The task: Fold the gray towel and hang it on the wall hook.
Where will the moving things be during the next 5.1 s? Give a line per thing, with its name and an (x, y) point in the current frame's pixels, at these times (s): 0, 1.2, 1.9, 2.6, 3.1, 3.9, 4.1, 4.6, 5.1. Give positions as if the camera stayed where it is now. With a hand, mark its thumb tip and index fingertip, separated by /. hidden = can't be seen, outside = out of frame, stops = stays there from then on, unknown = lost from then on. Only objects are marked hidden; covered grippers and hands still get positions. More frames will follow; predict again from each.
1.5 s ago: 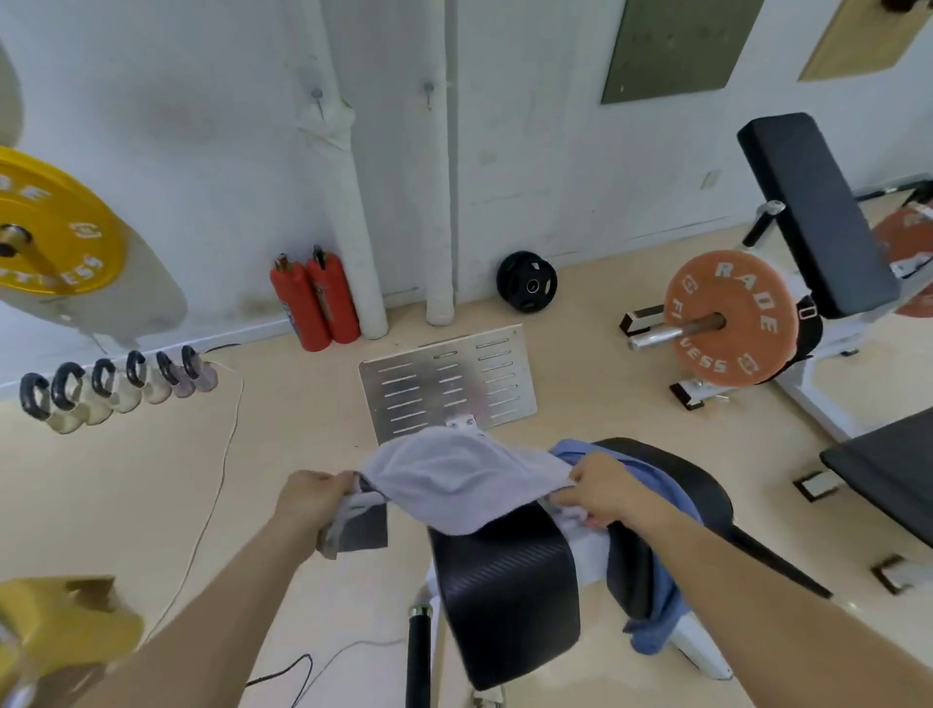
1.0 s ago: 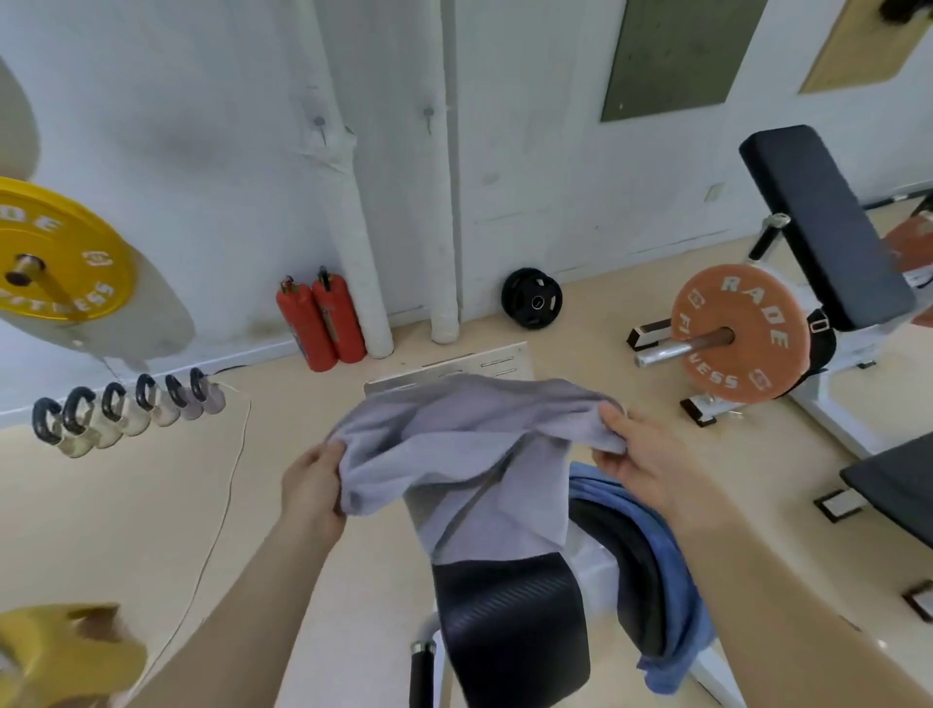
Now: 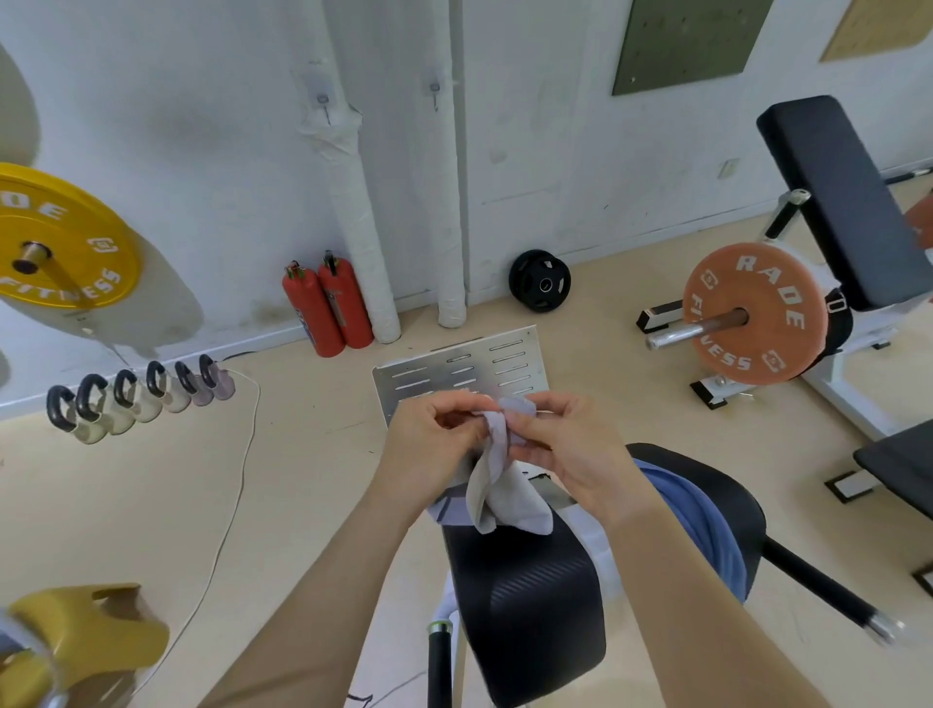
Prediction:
gray towel: (499, 474) (477, 474) (514, 437) (500, 407) (482, 443) (473, 388) (486, 524) (489, 585) (495, 620)
left hand: (486, 421)/(501, 403) (487, 351)/(482, 351) (495, 574)/(472, 572) (363, 343)/(367, 351) (352, 393)/(354, 407) (343, 412)/(343, 408) (371, 556)/(385, 559) (368, 630)/(381, 629) (367, 705)/outside
right hand: (503, 416)/(500, 409) (494, 387)/(452, 366) (594, 292)/(562, 293) (639, 323)/(622, 330) (616, 368)/(604, 384) (621, 394)/(593, 400) (611, 562)/(592, 570) (595, 606)/(589, 612) (585, 706)/(596, 697)

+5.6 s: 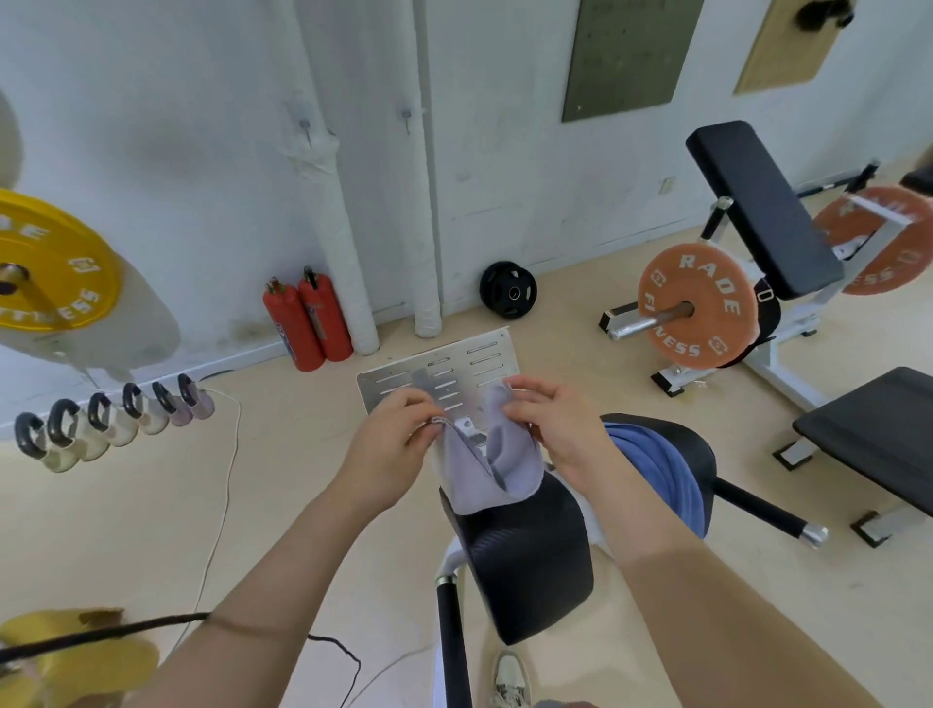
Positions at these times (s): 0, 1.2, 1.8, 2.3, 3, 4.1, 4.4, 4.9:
gray towel: (488, 460) (433, 454) (456, 359) (503, 492) (517, 524) (520, 542) (511, 542) (417, 468)
left hand: (436, 423)/(449, 422) (413, 384)/(409, 374) (407, 335)/(408, 311) (468, 541)/(481, 533) (514, 601)/(522, 601) (502, 462)/(493, 465) (489, 476)/(469, 479) (332, 438)/(342, 460)
right hand: (503, 412)/(500, 386) (514, 449)/(523, 450) (500, 313)/(507, 320) (596, 566)/(592, 562) (617, 597)/(609, 584) (582, 566)/(570, 565) (569, 543)/(551, 576) (499, 411)/(511, 433)

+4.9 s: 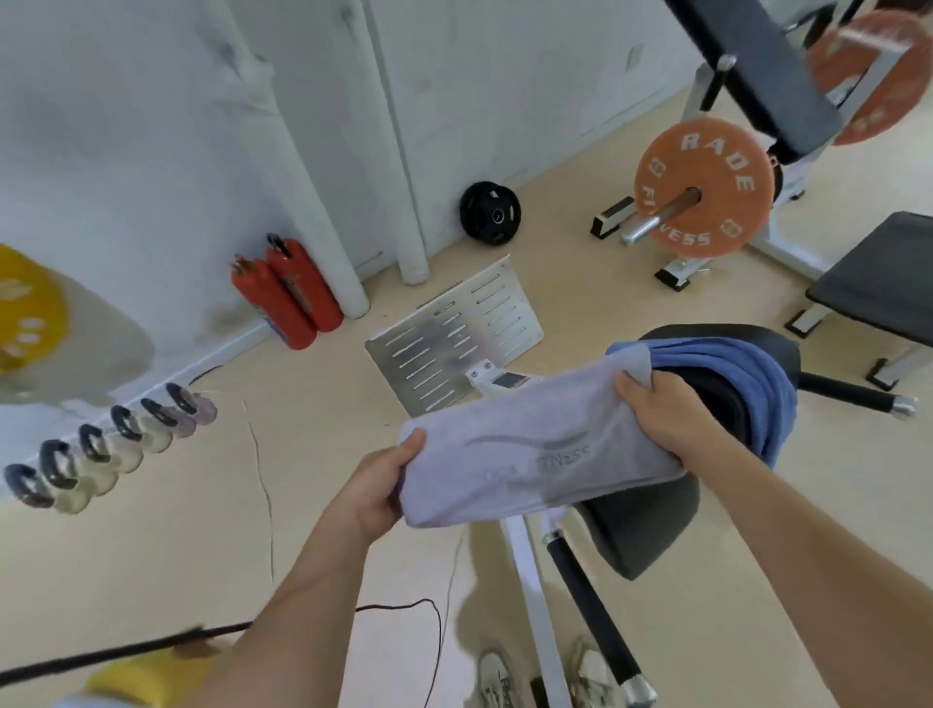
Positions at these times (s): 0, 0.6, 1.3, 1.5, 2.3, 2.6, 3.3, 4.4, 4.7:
gray towel: (532, 445) (418, 442) (278, 432) (90, 357) (104, 186) (218, 108) (198, 0) (242, 80) (242, 58)
left hand: (424, 434)/(437, 453) (313, 384)/(315, 390) (261, 363)/(243, 337) (131, 375)/(111, 300) (35, 195)/(67, 209) (136, 67)/(113, 108) outside (239, 54)/(239, 61) (232, 50)/(222, 41)
right hand: (618, 364)/(623, 383) (427, 304)/(447, 356) (272, 344)/(282, 384) (61, 298)/(112, 343) (111, 115)/(78, 122) (258, 60)/(242, 71) outside (243, 53)/(243, 51) (242, 48)/(245, 50)

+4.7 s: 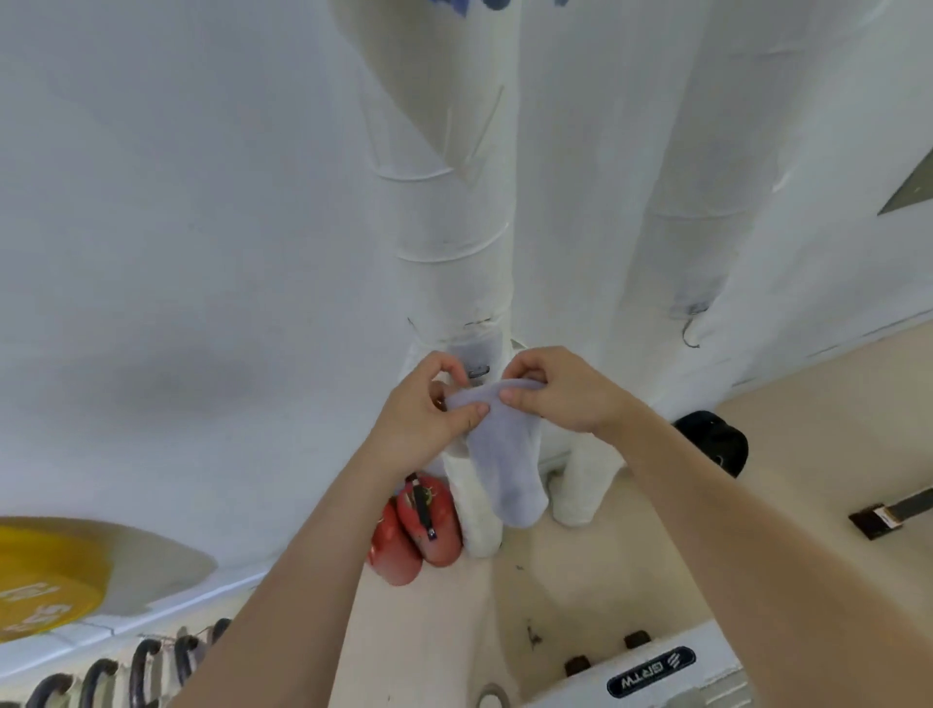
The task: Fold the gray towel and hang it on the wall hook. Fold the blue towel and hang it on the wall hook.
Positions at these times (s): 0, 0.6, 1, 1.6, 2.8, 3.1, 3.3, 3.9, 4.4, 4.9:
gray towel: (504, 445) (492, 448) (493, 472) (486, 440) stops
left hand: (483, 406)/(470, 388) (464, 415)/(463, 406) (476, 440)/(477, 416) (478, 505)/(500, 498) unknown
right hand: (500, 394)/(503, 393) (500, 391)/(500, 386) (495, 400)/(490, 404) (562, 441)/(554, 455) unknown

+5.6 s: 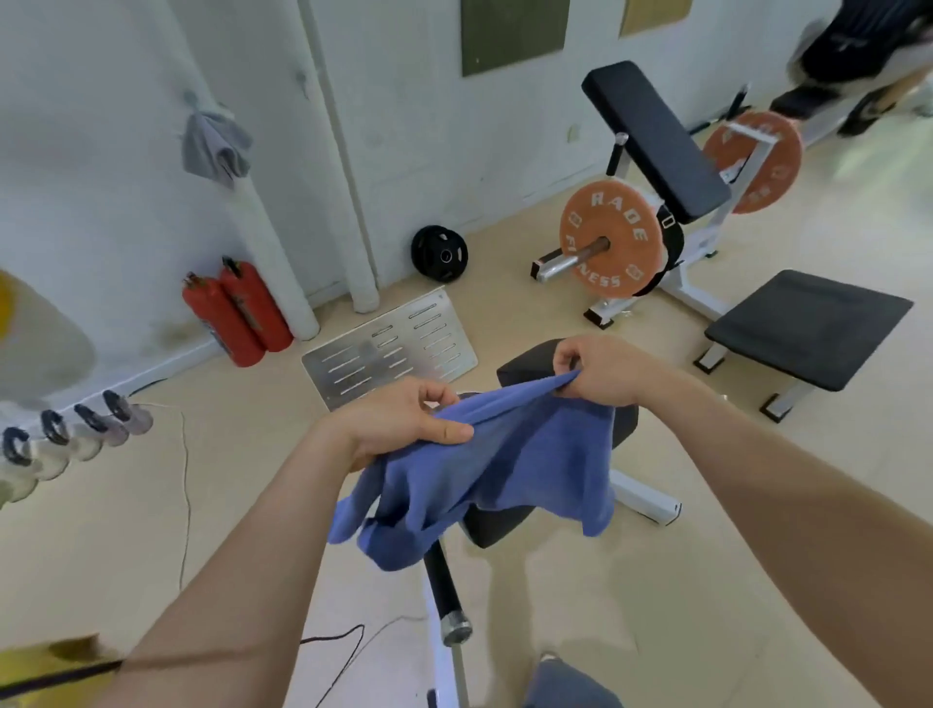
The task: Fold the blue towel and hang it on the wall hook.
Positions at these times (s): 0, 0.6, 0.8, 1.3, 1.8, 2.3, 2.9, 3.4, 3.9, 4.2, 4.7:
blue towel: (481, 460) (559, 374) (574, 278) (555, 417) (549, 419) (544, 414) (509, 418) (489, 431) (484, 448) (484, 398) (487, 287)
left hand: (476, 435)/(462, 430) (503, 333)/(500, 348) (470, 258)/(474, 265) (506, 503)/(514, 506) (690, 417)/(673, 399) (682, 374)/(689, 377) (579, 357)/(588, 342) (448, 403)/(460, 400) (437, 447)/(418, 472) (440, 355)/(422, 347) (486, 241)/(491, 209)
right hand: (556, 389)/(566, 387) (661, 288)/(672, 295) (705, 187)/(686, 185) (675, 389)/(684, 398) (684, 384)/(659, 377) (676, 365)/(662, 348) (586, 318)/(582, 319) (471, 419)/(440, 385) (485, 368)/(483, 377) (467, 308)/(470, 326) (480, 207)/(476, 240)

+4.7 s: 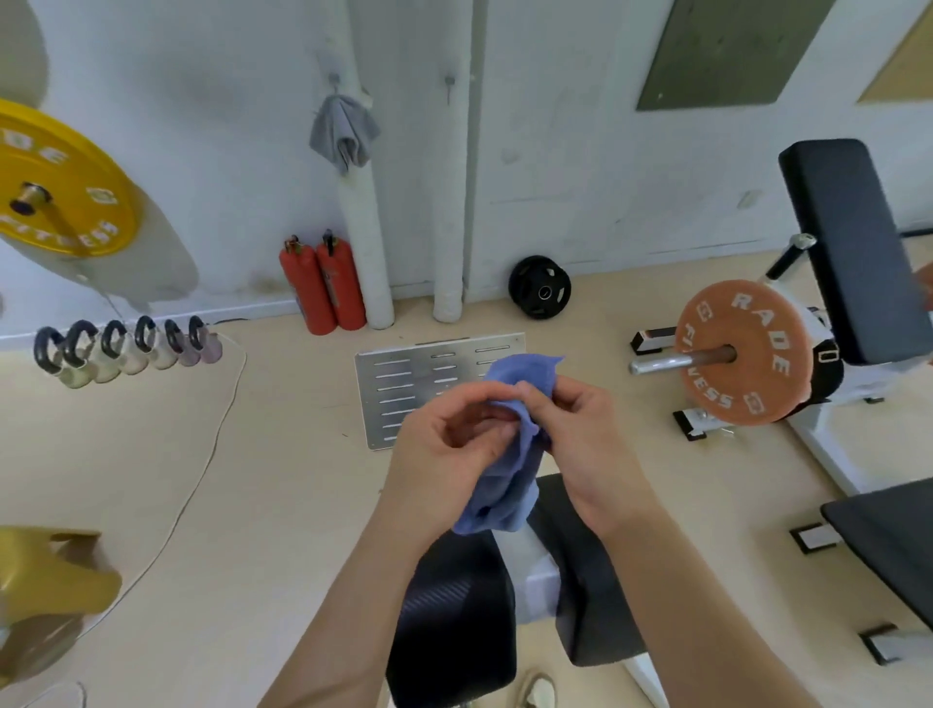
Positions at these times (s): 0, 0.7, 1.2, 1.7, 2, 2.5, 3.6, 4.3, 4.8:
blue towel: (506, 453) (532, 472) (540, 458) (512, 425) (495, 421) (499, 383) (548, 521) (525, 577) (548, 446)
left hand: (504, 432)/(522, 401) (540, 369)/(556, 351) (542, 350)/(549, 323) (485, 308)/(499, 299) (400, 322)/(409, 321) (395, 311)/(395, 319) (444, 558)/(454, 554) (415, 637)/(415, 619) (438, 417)/(445, 400)
right hand: (512, 382)/(503, 405) (542, 368)/(517, 357) (551, 359)/(519, 364) (579, 441)/(576, 443) (627, 455)/(623, 454) (625, 345)/(608, 333) (659, 553)/(640, 550) (636, 639)/(641, 647) (659, 394)/(657, 398)

